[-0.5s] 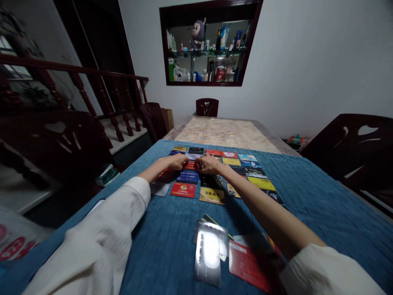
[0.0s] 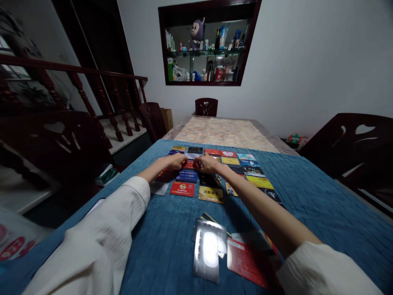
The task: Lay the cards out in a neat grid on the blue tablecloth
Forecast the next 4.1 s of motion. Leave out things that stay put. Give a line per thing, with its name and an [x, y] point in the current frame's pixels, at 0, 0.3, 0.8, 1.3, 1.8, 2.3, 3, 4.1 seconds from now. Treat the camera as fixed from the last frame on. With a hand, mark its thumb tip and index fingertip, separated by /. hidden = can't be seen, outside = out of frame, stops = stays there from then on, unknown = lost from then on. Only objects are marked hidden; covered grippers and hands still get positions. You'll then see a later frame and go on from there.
red card with cartoon logo: [249, 262] [249, 262] [249, 262] [249, 262] [249, 262] [254, 264] [251, 237] [244, 219]
left hand: [178, 167]/[183, 167] [178, 166]/[185, 166] [189, 164]/[192, 167] [214, 193]/[215, 198] [240, 247]/[235, 238] [244, 277]/[241, 250] [240, 241]/[231, 242] [226, 219]/[234, 226]
right hand: [197, 169]/[195, 167] [200, 169]/[195, 164] [215, 167]/[211, 168] [238, 189]/[236, 193] [259, 240]/[254, 235] [257, 252]/[255, 249] [261, 257]/[252, 245] [266, 225]/[255, 221]

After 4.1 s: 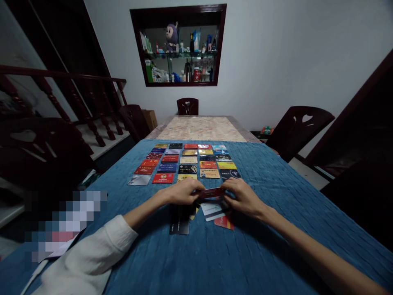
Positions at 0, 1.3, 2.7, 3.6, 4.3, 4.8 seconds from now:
red card with cartoon logo: [211, 193] [214, 190] [209, 187] [212, 185] [210, 186] [189, 179]
left hand: [197, 195]/[203, 199] [210, 191]/[211, 192] [198, 185]/[203, 187] [200, 187]/[206, 178] [199, 189]/[204, 179] [181, 185]/[188, 175]
right hand: [226, 195]/[218, 193] [217, 187]/[213, 186] [218, 191]/[213, 183] [220, 190]/[214, 180] [217, 191]/[214, 179] [197, 186]/[195, 173]

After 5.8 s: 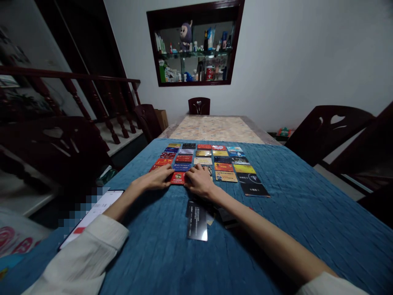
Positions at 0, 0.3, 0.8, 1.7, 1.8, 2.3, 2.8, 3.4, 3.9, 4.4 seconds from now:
silver-blue card with magnetic stripe: [228, 216] [228, 216] [228, 216] [228, 216] [228, 216] [228, 216] [234, 217] [233, 216] [233, 210] [231, 203]
left hand: [171, 183]/[177, 178] [170, 183]/[174, 181] [170, 181]/[172, 182] [175, 175]/[175, 181] [177, 175]/[176, 182] [203, 191]/[202, 194] [231, 222]/[225, 213] [230, 229]/[222, 219] [224, 212]/[220, 216] [217, 202]/[222, 205]
right hand: [186, 184]/[187, 179] [186, 184]/[188, 180] [185, 183]/[187, 181] [194, 179]/[193, 177] [199, 177]/[199, 179] [232, 193]/[229, 194] [240, 215]/[234, 207] [241, 222]/[234, 212] [245, 209]/[236, 208] [246, 204]/[237, 197]

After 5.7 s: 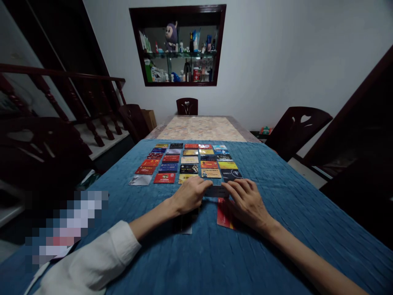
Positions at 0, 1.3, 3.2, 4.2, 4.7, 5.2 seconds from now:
silver-blue card with magnetic stripe: [216, 192] [210, 181] [173, 149] stops
left hand: [201, 190]/[212, 186] [197, 185]/[206, 174] [167, 154]/[171, 153] [166, 158]/[171, 155] [170, 156]/[173, 154] [176, 180]/[175, 181]
right hand: [228, 194]/[221, 185] [219, 187]/[213, 173] [180, 154]/[180, 154] [179, 155]/[179, 154] [184, 155]/[181, 155] [188, 175]/[188, 175]

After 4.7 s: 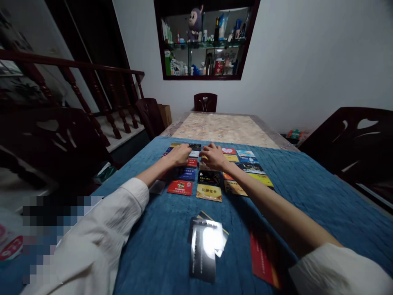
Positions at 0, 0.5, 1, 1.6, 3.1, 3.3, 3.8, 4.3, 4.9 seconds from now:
glossy black card with white text: [203, 252] [203, 252] [204, 249] [210, 233] [215, 236] [215, 225] [213, 222] [215, 223] [215, 214]
left hand: [186, 158]/[189, 156] [193, 191]/[192, 191] [217, 257]/[202, 240] [211, 244]/[220, 232] [201, 239]/[202, 247] [197, 228]/[199, 240] [191, 223]/[198, 233] [197, 223]/[203, 229] [202, 210]/[208, 214]
right hand: [202, 159]/[199, 157] [208, 185]/[207, 185] [214, 217]/[207, 213] [229, 223]/[219, 216] [231, 241]/[225, 238] [229, 233]/[223, 232] [230, 224]/[218, 219] [230, 223]/[217, 216] [227, 221]/[219, 207]

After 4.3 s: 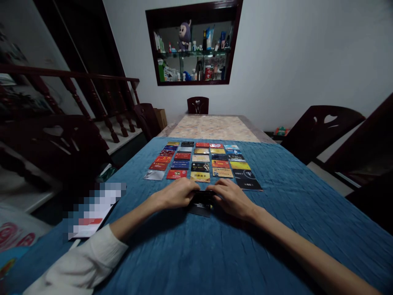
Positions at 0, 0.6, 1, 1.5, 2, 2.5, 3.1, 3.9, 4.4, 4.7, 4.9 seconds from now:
glossy black card with white text: [204, 196] [205, 190] [206, 190] [206, 189] [208, 187] [208, 188] [208, 183] [195, 158] [188, 147] [188, 144] [187, 143]
left hand: [190, 196]/[195, 200] [194, 187]/[199, 190] [195, 187]/[201, 190] [195, 186]/[203, 186] [194, 187]/[202, 182] [194, 189]/[203, 176] [195, 187]/[204, 173] [183, 162]/[189, 155] [180, 152]/[185, 146] [180, 148]/[184, 143] [180, 146]/[183, 143]
right hand: [215, 194]/[205, 190] [213, 194]/[207, 184] [215, 192]/[207, 184] [216, 191]/[209, 184] [217, 191]/[211, 180] [216, 192]/[211, 180] [215, 188]/[212, 174] [200, 163]/[198, 153] [194, 152]/[193, 144] [193, 148]/[191, 142] [192, 146]/[190, 141]

